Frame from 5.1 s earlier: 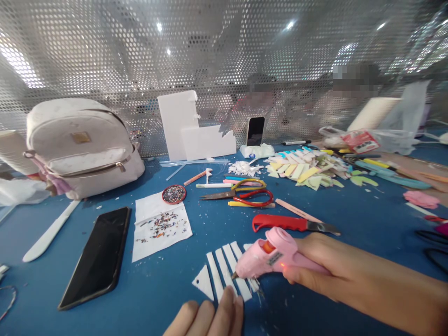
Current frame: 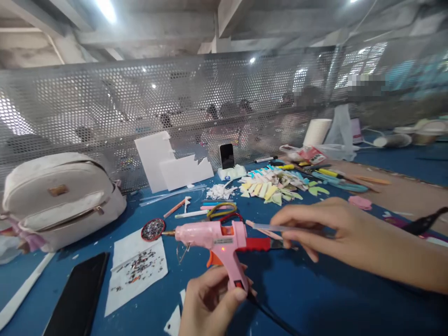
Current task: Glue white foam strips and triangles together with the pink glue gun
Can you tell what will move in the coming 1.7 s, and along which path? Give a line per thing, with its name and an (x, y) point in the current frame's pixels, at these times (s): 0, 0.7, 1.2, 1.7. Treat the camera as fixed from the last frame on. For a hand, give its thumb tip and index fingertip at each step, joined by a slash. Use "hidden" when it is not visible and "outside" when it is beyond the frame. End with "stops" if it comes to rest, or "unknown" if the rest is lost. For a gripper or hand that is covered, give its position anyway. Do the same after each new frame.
translucent glue stick: (270, 228) (250, 226) stops
left hand: (248, 284)/(247, 272) (246, 281)/(248, 277) (249, 282)/(249, 286) (248, 283)/(249, 275)
right hand: (281, 234)/(271, 237) (269, 234)/(252, 229) (264, 229)/(251, 231) (264, 238)/(246, 229)

